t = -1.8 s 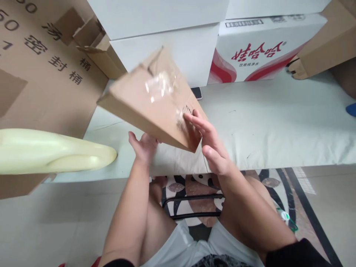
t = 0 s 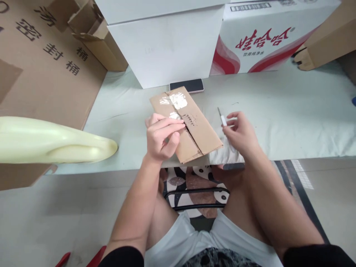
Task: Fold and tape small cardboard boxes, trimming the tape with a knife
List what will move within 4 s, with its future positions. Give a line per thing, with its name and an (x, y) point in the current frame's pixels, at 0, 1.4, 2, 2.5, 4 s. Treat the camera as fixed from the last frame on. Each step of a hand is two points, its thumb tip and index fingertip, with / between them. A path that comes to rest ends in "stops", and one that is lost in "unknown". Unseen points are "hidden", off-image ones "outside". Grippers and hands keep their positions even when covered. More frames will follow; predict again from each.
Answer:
small brown taped cardboard box: (186, 125) (204, 141) stops
left hand: (178, 130)/(186, 128) (179, 126)/(188, 112) (177, 128)/(188, 116) stops
right hand: (224, 128)/(225, 118) (191, 112)/(191, 107) (195, 116)/(191, 110) (195, 117)/(193, 113) (195, 118)/(192, 114)

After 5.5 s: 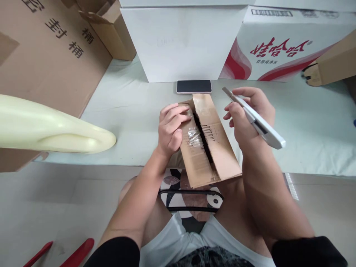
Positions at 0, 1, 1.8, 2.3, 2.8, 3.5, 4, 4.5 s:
small brown taped cardboard box: (207, 142) (181, 135) (182, 114) (192, 110) (190, 125) (191, 126) (199, 104) (194, 101)
white utility knife: (257, 120) (247, 120) (250, 135) (236, 132) (253, 129) (264, 127) (239, 132) (241, 132)
left hand: (181, 129)/(191, 120) (161, 114)/(169, 107) unknown
right hand: (228, 103)/(230, 94) (227, 102)/(227, 98) (235, 134)/(233, 122) (218, 127)/(235, 122) (232, 119)/(242, 119) (254, 112)/(261, 118) (220, 127)/(233, 112) (224, 125)/(237, 116)

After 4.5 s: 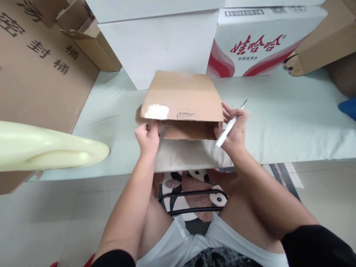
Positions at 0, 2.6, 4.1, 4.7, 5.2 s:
small brown taped cardboard box: (182, 104) (340, 34) stops
white utility knife: (229, 129) outside (98, 52) (105, 67) (114, 86)
small brown cardboard box with tabbed flaps: (93, 41) (93, 41) (69, 48) (70, 67) (70, 87)
left hand: (155, 118)/(154, 129) (134, 115)/(143, 121) (101, 122)/(117, 126) (101, 123)/(107, 133) (58, 135)/(77, 147)
right hand: (213, 125)/(223, 115) (315, 86)/(314, 84) (74, 61)/(89, 66) unknown

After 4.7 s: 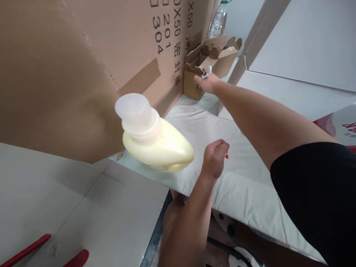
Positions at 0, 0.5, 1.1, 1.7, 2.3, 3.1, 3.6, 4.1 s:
white utility knife: (241, 98) (265, 122) outside outside outside outside outside outside
small brown cardboard box with tabbed flaps: (212, 87) (217, 107) outside outside outside (323, 185) outside outside
left hand: (228, 145)/(226, 155) (228, 153)/(229, 168) (262, 156)/(270, 156) (270, 162)/(273, 151) (301, 161)/(278, 151) (242, 142)/(233, 137) (265, 157)/(253, 156) (280, 180)/(267, 187)

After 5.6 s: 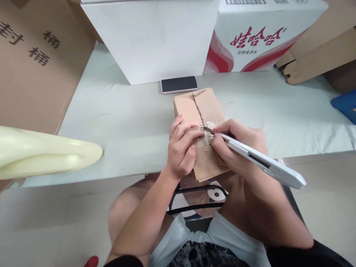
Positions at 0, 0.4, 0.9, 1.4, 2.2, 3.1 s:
white utility knife: (256, 157) (261, 159) (261, 158) (293, 155) (233, 138) (240, 135)
small brown cardboard box with tabbed flaps: (203, 133) (203, 134) (203, 134) (206, 134) (180, 104) (184, 108)
left hand: (194, 145)/(205, 135) (194, 145)/(204, 135) (194, 145)/(204, 136) (192, 142)/(202, 135) (177, 136)/(165, 108) (189, 144)/(175, 121)
right hand: (216, 136)/(215, 137) (216, 138)/(214, 140) (216, 143)/(215, 146) (248, 134)/(245, 134) (211, 128)/(219, 122) (218, 128)/(229, 121)

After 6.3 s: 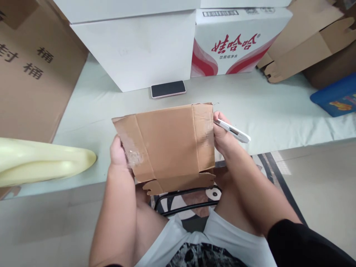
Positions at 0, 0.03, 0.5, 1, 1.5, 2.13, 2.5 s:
white utility knife: (233, 131) (233, 130) (236, 125) (230, 131) (240, 164) (325, 100) outside
small brown cardboard box with tabbed flaps: (170, 147) (170, 147) (160, 130) (158, 121) (168, 128) outside (297, 44)
left hand: (116, 122)/(136, 124) (116, 122)/(136, 124) (126, 128)/(124, 125) (115, 125)/(124, 122) (118, 130)/(124, 128) (140, 130)/(145, 133) (140, 128)/(145, 132)
right hand: (201, 122)/(216, 121) (202, 121)/(217, 121) (217, 116)/(226, 115) (202, 123)/(201, 127) (201, 149)/(205, 149) outside (329, 57)/(328, 61)

